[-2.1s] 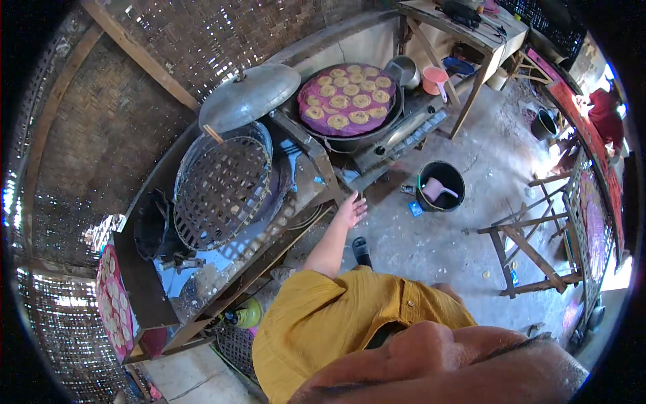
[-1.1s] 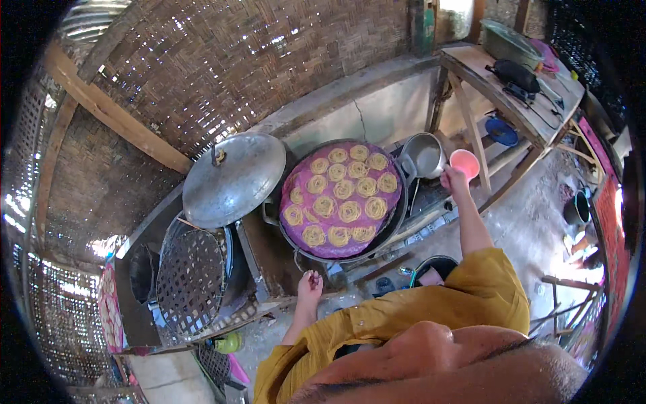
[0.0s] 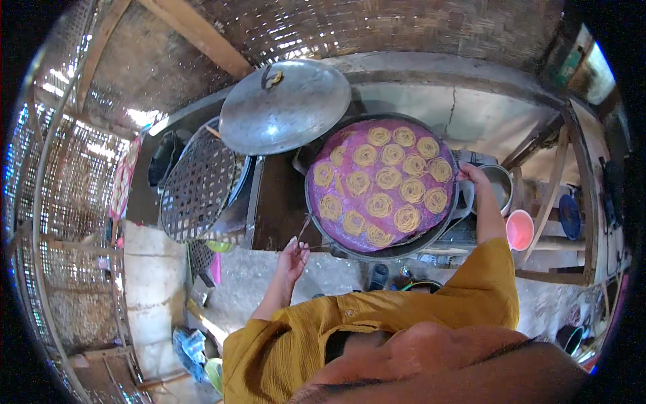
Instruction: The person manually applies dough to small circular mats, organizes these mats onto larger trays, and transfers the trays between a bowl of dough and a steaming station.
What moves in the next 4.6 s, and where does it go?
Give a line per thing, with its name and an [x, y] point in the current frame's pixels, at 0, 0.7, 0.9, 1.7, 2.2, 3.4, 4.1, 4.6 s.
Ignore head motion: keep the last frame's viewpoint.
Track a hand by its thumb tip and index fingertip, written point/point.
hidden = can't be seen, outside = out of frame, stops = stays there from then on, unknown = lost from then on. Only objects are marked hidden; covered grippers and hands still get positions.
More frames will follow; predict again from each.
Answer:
round woven bamboo tray: [198, 187] [198, 187] [198, 187] [198, 187] [198, 187] [198, 187] [198, 187] [234, 174]
pink mat with many dough swirls: [381, 184] [381, 184] [381, 184] [364, 192] [335, 224] [142, 152] stops
steamer rack with stacked trays: [381, 190] [379, 190] [380, 190] [351, 220] [290, 274] [153, 164] [153, 175] [153, 175]
left hand: [293, 242]/[297, 241] [288, 219]/[287, 212] [291, 204]/[289, 197] [300, 181]/[297, 169] [210, 188]/[210, 167] [107, 170]/[102, 163] [146, 223]/[148, 217] [175, 263]/[179, 262]
right hand: [460, 163]/[458, 165] [490, 137]/[489, 132] [492, 152]/[493, 151] [508, 94]/[509, 110] [583, 57]/[568, 51] [151, 50]/[160, 56] [156, 170]/[164, 160] [207, 234]/[221, 234]

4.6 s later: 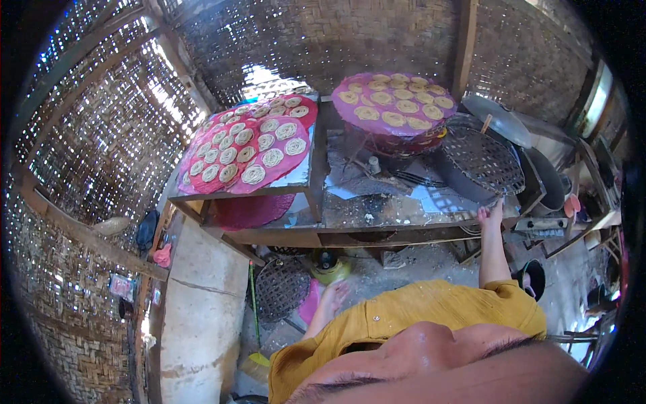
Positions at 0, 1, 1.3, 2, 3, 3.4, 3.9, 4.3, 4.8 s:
round woven bamboo tray: [482, 160] [549, 210] [569, 258] [559, 304] [588, 144] [548, 223] [548, 243] [534, 220] [525, 219]
left hand: [339, 283]/[343, 281] [346, 332]/[350, 336] [365, 325]/[360, 326] [378, 315]/[372, 305] [355, 326]/[350, 320] [385, 169]/[383, 159] [410, 146]/[413, 122] [425, 118]/[426, 111] [428, 118]/[427, 113]
right hand: [501, 196]/[490, 204] [565, 254]/[564, 250] [575, 301]/[575, 295] [567, 324]/[567, 322] [578, 183]/[572, 186] [573, 274]/[568, 270] [573, 296]/[570, 290] [572, 267]/[569, 261] [572, 258]/[567, 252]

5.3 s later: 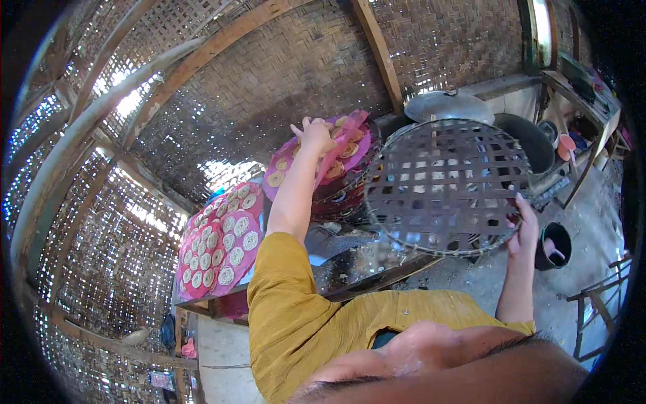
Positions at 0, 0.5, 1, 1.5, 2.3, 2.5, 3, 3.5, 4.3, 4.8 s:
round woven bamboo tray: [448, 187] [459, 191] [481, 200] [484, 201] [475, 202] [473, 202] [439, 191] [341, 175] [494, 196] hidden
pink mat with many dough swirls: [316, 154] [315, 159] [314, 153] [318, 154] [319, 158] [319, 159] [311, 154] [333, 171] [497, 186] hidden
left hand: [332, 147]/[324, 126] [346, 154]/[335, 135] [322, 140]/[308, 129] [339, 155]/[331, 150] [346, 160]/[346, 156] [349, 163]/[350, 160] [336, 152]/[337, 138] [365, 177]/[364, 159] [305, 211]/[296, 199] [423, 216]/[414, 205]
right hand: [521, 197]/[513, 194] [529, 201]/[521, 198] [542, 216]/[540, 213] [543, 218]/[543, 213] [540, 216]/[541, 210] [541, 212]/[538, 209] [510, 197]/[503, 194] [382, 187]/[381, 179] [527, 263]/[529, 251] unknown

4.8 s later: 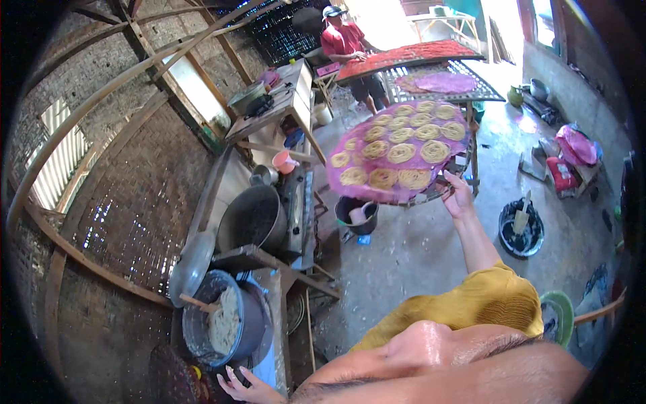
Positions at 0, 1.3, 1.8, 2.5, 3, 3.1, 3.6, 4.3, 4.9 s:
round woven bamboo tray: [406, 155] [355, 162] [302, 205] [333, 194] [316, 191] [310, 196] [305, 201] [302, 193] [317, 194]
dark bamboo lattice tray: [172, 377] [177, 388] [160, 388] [166, 337] [171, 333] stops
left hand: [237, 367]/[225, 368] outside outside [164, 337]/[146, 336] [174, 343]/[153, 334] [174, 341]/[152, 331] [167, 350]/[140, 346] outside [161, 394]/[152, 402]
right hand: [446, 174]/[444, 162] [377, 169]/[376, 171] [338, 197]/[335, 195] [359, 187]/[361, 184] [348, 183]/[348, 182] [345, 185]/[344, 185] [343, 185]/[343, 187] [341, 182]/[341, 182] [355, 181]/[354, 181]

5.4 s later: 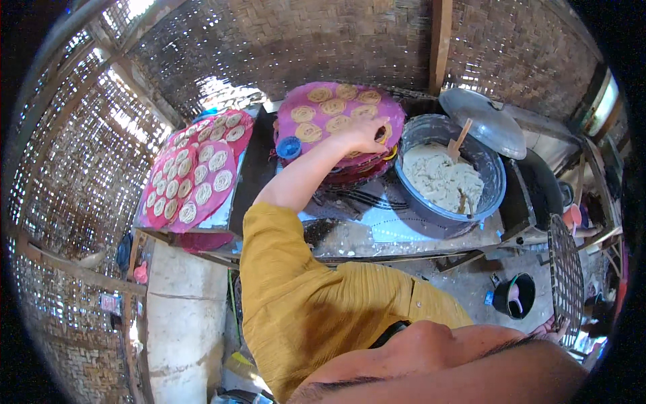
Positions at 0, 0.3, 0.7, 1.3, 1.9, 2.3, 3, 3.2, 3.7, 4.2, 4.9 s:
round woven bamboo tray: [565, 279] [564, 269] [566, 257] [564, 246] [570, 242] [564, 232] [545, 200] [534, 193] [508, 185] [501, 202] [393, 194]
pink mat with ten dough swirls: [338, 121] [338, 121] [338, 121] [338, 121] [338, 121] [341, 123] [337, 150] [336, 150] [336, 147] [339, 131] [379, 187]
steamer rack with stacked trays: [341, 155] [341, 155] [341, 155] [341, 155] [341, 155] [340, 160] [344, 191] [358, 172] stops
small yellow plastic cup: hidden hidden [287, 112] [277, 139] hidden hidden hidden hidden hidden hidden hidden
small pink plastic cup: [378, 133] [347, 125] [298, 115] hidden hidden hidden hidden hidden hidden hidden hidden
left hand: [384, 150]/[387, 118] [382, 153]/[396, 128] [298, 119]/[274, 97] [291, 150]/[271, 129] [333, 199]/[332, 194] [343, 194]/[339, 184] [331, 227]/[326, 214] [340, 239]/[337, 236] [371, 195]/[361, 177] [354, 161]/[346, 155] [411, 311]/[423, 285]
right hand: [568, 321]/[566, 313] [570, 313]/[569, 305] [572, 300]/[570, 293] [574, 293]/[574, 287] [579, 279]/[577, 273] [576, 276]/[576, 268] [569, 251]/[570, 243] [564, 243]/[564, 235] [554, 227]/[551, 215] [546, 239]/[545, 227] [461, 240]/[458, 229]

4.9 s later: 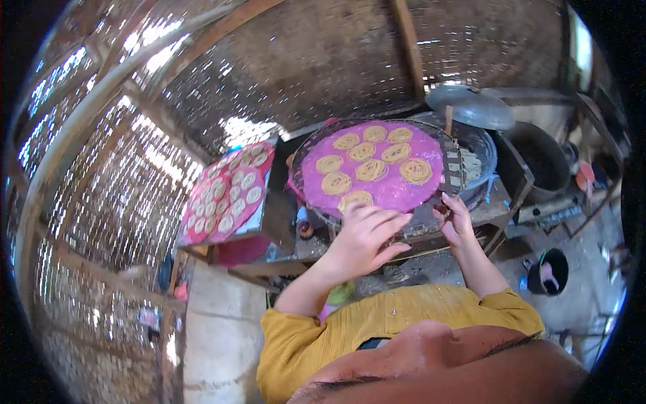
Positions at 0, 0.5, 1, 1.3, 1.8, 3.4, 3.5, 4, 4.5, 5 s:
round woven bamboo tray: [382, 172] [509, 219] hidden hidden hidden [581, 214] [583, 223] [583, 213] [570, 195] [565, 186]
pink mat with ten dough swirls: [371, 170] [505, 203] hidden hidden hidden hidden hidden hidden hidden hidden
small magenta plastic cup: hidden hidden hidden hidden hidden hidden [346, 130] [381, 137] [321, 126] [285, 149]
left hand: [402, 245]/[403, 217] [327, 190]/[325, 182] [408, 202]/[408, 194] [454, 217]/[453, 208] [406, 197]/[394, 186] [347, 120]/[331, 102] [344, 128]/[328, 112] [384, 143]/[382, 131] [328, 136]/[320, 122] [292, 153]/[278, 142]
right hand: [447, 196]/[445, 190] [530, 297]/[540, 279] unknown

